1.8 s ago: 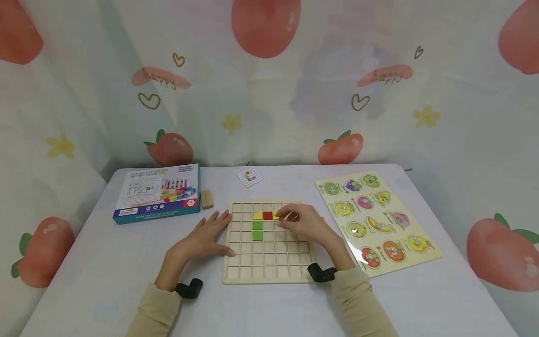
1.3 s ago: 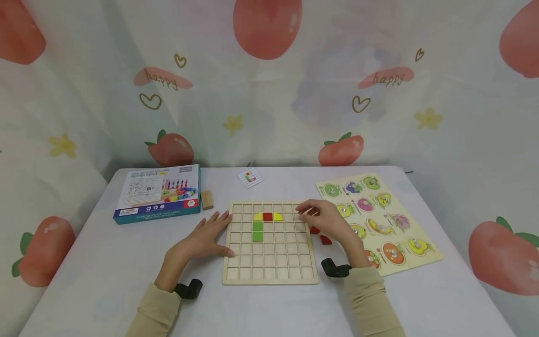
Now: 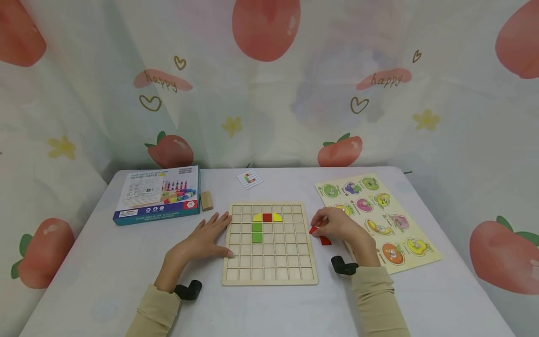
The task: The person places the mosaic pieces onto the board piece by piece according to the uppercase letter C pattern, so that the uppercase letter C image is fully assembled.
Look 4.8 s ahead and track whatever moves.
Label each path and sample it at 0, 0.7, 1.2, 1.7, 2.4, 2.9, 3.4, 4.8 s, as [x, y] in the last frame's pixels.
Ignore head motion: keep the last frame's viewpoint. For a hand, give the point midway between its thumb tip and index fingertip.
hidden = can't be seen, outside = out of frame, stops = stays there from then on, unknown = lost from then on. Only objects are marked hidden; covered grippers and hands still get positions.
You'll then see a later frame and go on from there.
red quarter-circle mosaic piece: [313, 229] [311, 225] [297, 225] [282, 227] [264, 240] [258, 247] stops
right hand: [322, 229] [321, 221] [306, 223] [291, 225] [274, 239] [268, 244] [266, 246] [318, 227]

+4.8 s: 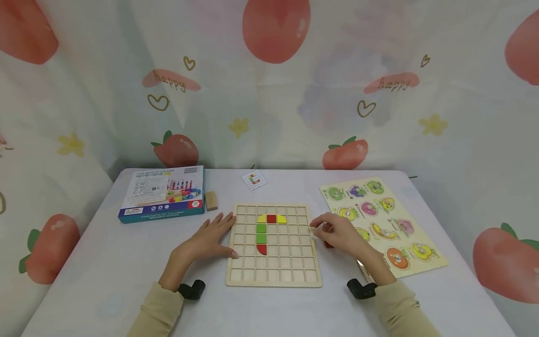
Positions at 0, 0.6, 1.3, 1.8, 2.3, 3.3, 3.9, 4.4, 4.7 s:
orange square mosaic piece: hidden [328, 227] [327, 230] [322, 234] [307, 239] [282, 247] [273, 249] stops
right hand: [323, 230] [337, 224] [335, 229] [330, 230] [318, 237] [291, 247] [283, 249] [284, 251] [293, 248]

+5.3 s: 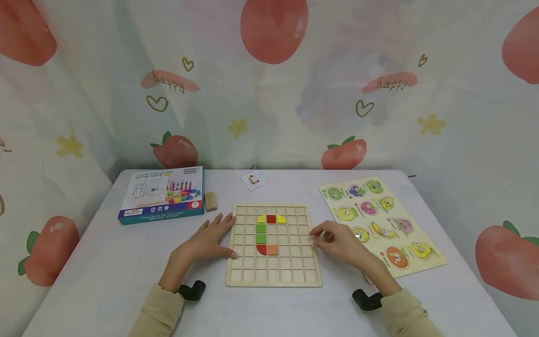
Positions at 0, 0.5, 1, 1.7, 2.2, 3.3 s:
red quarter-circle mosaic piece: [328, 242] [328, 242] [327, 241] [326, 240] [321, 241] [290, 247]
right hand: [322, 239] [333, 238] [335, 243] [331, 242] [328, 240] [299, 246]

